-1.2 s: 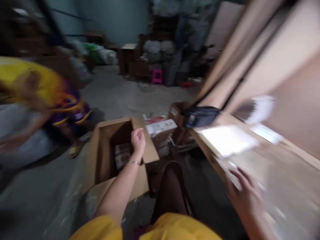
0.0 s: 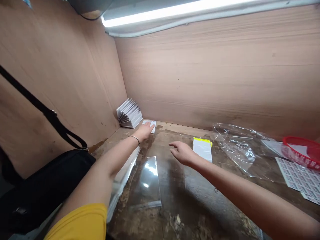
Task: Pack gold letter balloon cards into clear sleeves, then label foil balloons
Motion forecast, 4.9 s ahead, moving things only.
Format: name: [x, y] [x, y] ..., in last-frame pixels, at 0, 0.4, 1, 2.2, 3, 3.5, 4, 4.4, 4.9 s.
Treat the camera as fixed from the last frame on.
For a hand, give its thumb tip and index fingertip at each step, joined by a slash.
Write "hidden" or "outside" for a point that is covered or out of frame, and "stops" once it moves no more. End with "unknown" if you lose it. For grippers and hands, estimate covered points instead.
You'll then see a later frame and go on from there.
stack of gold letter balloon cards: [150, 125] [150, 124] [151, 131] [159, 135] [159, 134] [163, 131] [189, 178] [207, 203] [208, 215]
left hand: [153, 134]/[154, 128] [153, 132]/[153, 129] [151, 135]/[149, 132] [124, 110]/[120, 105] [121, 111]/[119, 107] [159, 141]/[155, 137] [189, 189]/[183, 175] [206, 216]/[194, 192] [207, 229]/[209, 217]
right hand: [172, 151]/[168, 146] [161, 131]/[160, 136] [159, 132]/[159, 134] [162, 139]/[160, 137] [161, 139]/[159, 137] [162, 149]/[167, 131] [206, 180]/[200, 162] [212, 226]/[202, 204] [212, 212]/[208, 204]

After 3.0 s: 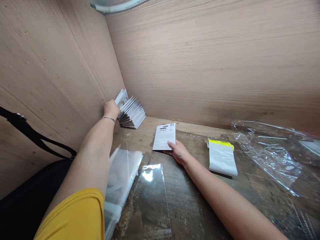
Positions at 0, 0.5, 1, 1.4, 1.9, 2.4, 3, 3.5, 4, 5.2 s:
stack of gold letter balloon cards: [165, 137] [169, 133] [202, 197] [228, 232] outside outside [232, 226] stops
batch of gold letter balloon cards: hidden hidden hidden hidden hidden hidden [124, 105] hidden hidden [129, 83]
left hand: [119, 109]/[117, 105] [166, 153]/[160, 145] outside/[205, 208] outside/[222, 233] outside [203, 213]/[203, 203] [125, 109]/[123, 102] unknown
right hand: [167, 143]/[165, 139] [170, 161]/[176, 136] outside/[232, 190] outside outside outside [209, 186]/[212, 193] [215, 185]/[219, 192] [215, 184]/[220, 194] [212, 168]/[206, 165]

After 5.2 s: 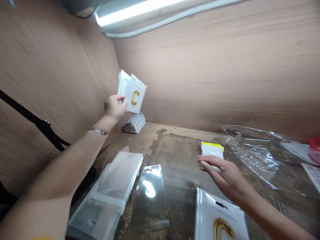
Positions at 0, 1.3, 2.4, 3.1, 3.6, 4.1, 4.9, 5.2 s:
stack of gold letter balloon cards: [221, 220] [221, 220] [221, 220] [221, 220] [221, 220] [221, 220] [232, 236] [231, 235]
batch of gold letter balloon cards: [132, 93] outside outside outside outside outside hidden hidden
single gold C balloon card: hidden hidden [191, 217] [199, 193] outside outside hidden hidden
right hand: [201, 162]/[197, 161] outside outside outside outside outside outside/[257, 231] outside

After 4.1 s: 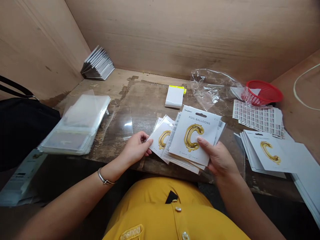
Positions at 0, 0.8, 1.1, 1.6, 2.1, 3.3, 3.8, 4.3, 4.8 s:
stack of gold letter balloon cards: [159, 130] [175, 138] [173, 136] [175, 138] [175, 136] [160, 115] [171, 136] [174, 137] [180, 148]
left hand: [153, 140]/[149, 142] [173, 136]/[171, 127] [167, 150]/[164, 130] [169, 149]/[163, 134] [170, 149]/[163, 129] unknown
right hand: [196, 138]/[196, 130] [180, 139]/[185, 129] [174, 148]/[175, 133] [169, 148]/[172, 137] [174, 149]/[182, 122] [170, 130]/[169, 128] [175, 138]/[175, 121] [170, 145]/[170, 138] [190, 147]/[186, 138]

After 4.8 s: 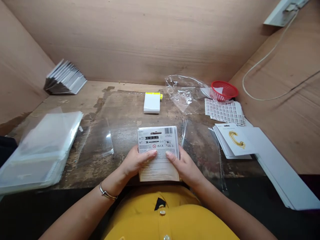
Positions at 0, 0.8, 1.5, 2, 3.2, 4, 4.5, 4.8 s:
stack of gold letter balloon cards: [158, 153] [290, 177] [205, 159] [167, 166] [158, 170] [156, 162] [157, 165] [157, 166]
clear plastic sleeve: hidden [203, 149] [140, 136] [134, 132] [135, 130] [148, 100] [141, 108] [140, 113]
left hand: [156, 150]/[158, 144] [198, 160]/[198, 160] [141, 153]/[141, 143] [141, 151]/[144, 148] [140, 146]/[150, 140] [130, 133]/[127, 123] [128, 149]/[129, 144] [124, 146]/[125, 143]
right hand: [168, 151]/[165, 142] [303, 183]/[297, 173] [214, 155]/[207, 147] [171, 157]/[168, 154] [160, 159]/[157, 154] [163, 153]/[161, 131] [166, 153]/[163, 134] [165, 153]/[160, 137]

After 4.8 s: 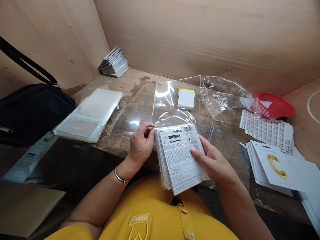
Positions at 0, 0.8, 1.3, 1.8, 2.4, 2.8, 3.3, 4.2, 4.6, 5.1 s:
stack of gold letter balloon cards: [180, 158] [177, 155] [177, 150] [175, 136] [180, 141] [184, 133] [175, 132] [171, 128] [171, 125] [173, 122]
clear plastic sleeve: [177, 103] [167, 112] [167, 99] [187, 97] [180, 133] [186, 124] [175, 130] [171, 128] [171, 125] [173, 124]
left hand: [154, 130]/[155, 127] [153, 134]/[153, 134] [154, 143]/[150, 133] [173, 138]/[169, 129] [171, 154]/[172, 142] [176, 145]/[175, 135] [164, 150]/[157, 138] [179, 178]/[180, 161] [182, 176]/[182, 157] [181, 175]/[180, 154]

